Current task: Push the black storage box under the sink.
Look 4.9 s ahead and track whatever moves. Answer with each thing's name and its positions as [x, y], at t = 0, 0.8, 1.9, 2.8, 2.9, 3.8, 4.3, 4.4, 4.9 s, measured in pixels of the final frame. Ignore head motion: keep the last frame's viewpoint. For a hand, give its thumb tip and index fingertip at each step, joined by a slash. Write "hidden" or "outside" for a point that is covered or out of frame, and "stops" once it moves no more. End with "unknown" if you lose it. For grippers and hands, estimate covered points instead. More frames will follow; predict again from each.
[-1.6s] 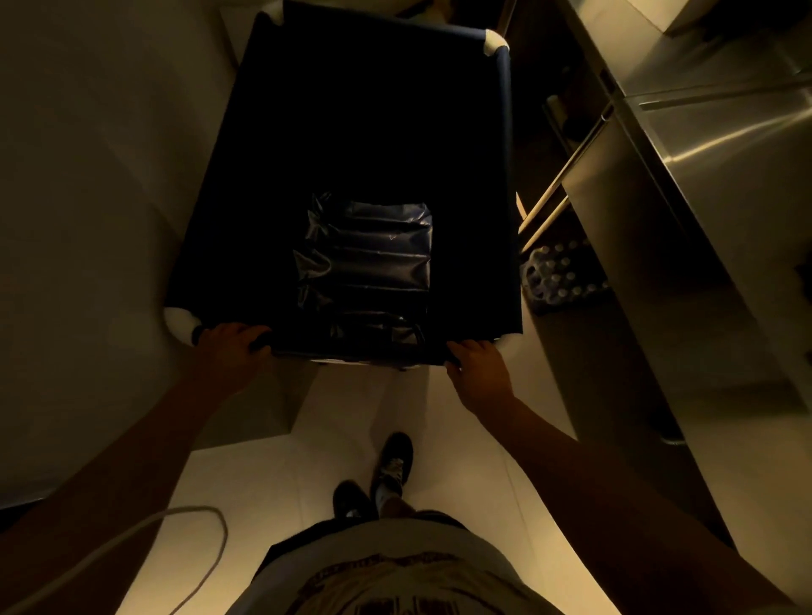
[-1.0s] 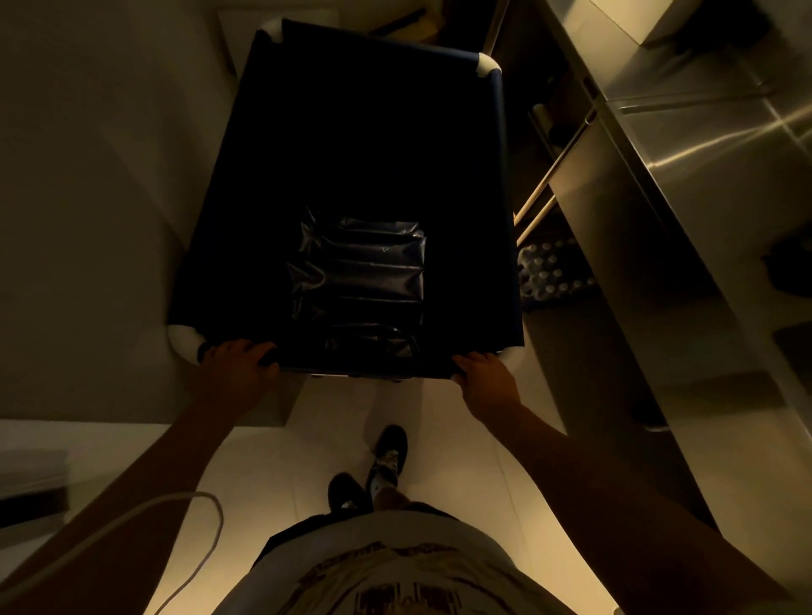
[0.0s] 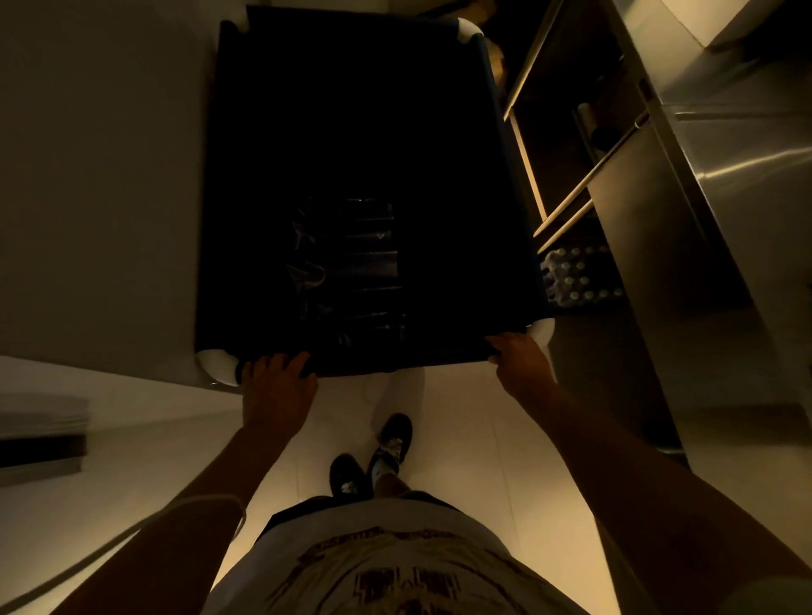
large black fabric bin cart: [362, 203] [363, 196] [362, 118] [339, 22] [337, 15] outside outside outside outside
left hand: [310, 381]/[300, 365] [319, 377]/[306, 363] [313, 280]/[300, 278] [300, 167]/[291, 170] [299, 158]/[291, 159] [304, 70]/[287, 83] [303, 28]/[287, 45] [302, 23]/[286, 39] [293, 6]/[281, 12]
right hand: [496, 356]/[489, 336] [500, 350]/[491, 330] [463, 261]/[467, 245] [438, 156]/[441, 146] [435, 146]/[439, 137] [419, 68]/[425, 71] [414, 38]/[419, 41] [413, 32]/[418, 35] [404, 4]/[409, 4]

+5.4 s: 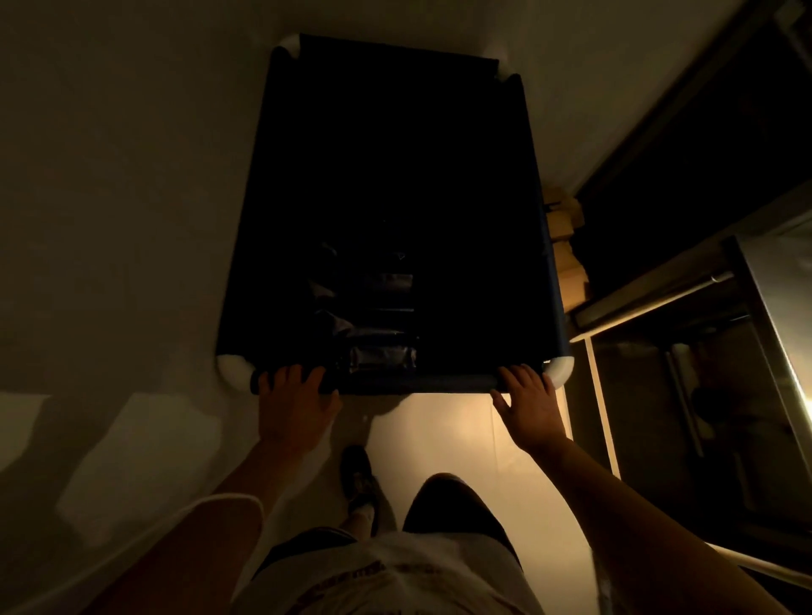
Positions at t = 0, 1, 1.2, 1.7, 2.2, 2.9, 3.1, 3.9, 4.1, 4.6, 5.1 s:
large black fabric bin cart: [396, 223] [405, 173] [407, 172] [416, 178] [413, 178] [400, 170] [398, 171] [404, 184] [404, 185] [404, 182] [401, 174]
left hand: [332, 398]/[316, 382] [339, 337]/[320, 325] [337, 338]/[320, 326] [342, 337]/[328, 322] [377, 324]/[369, 320] [373, 329]/[368, 323] [371, 331]/[367, 323] [366, 338]/[363, 323] [366, 338]/[362, 323] [365, 341]/[366, 327] [368, 334]/[370, 317]
right hand: [495, 391]/[501, 368] [489, 338]/[493, 319] [489, 339]/[493, 321] [489, 336]/[491, 320] [490, 334]/[489, 319] [490, 331]/[490, 314] [490, 333]/[490, 316] [486, 340]/[487, 318] [486, 341]/[486, 319] [485, 347]/[487, 326] [488, 332]/[488, 318]

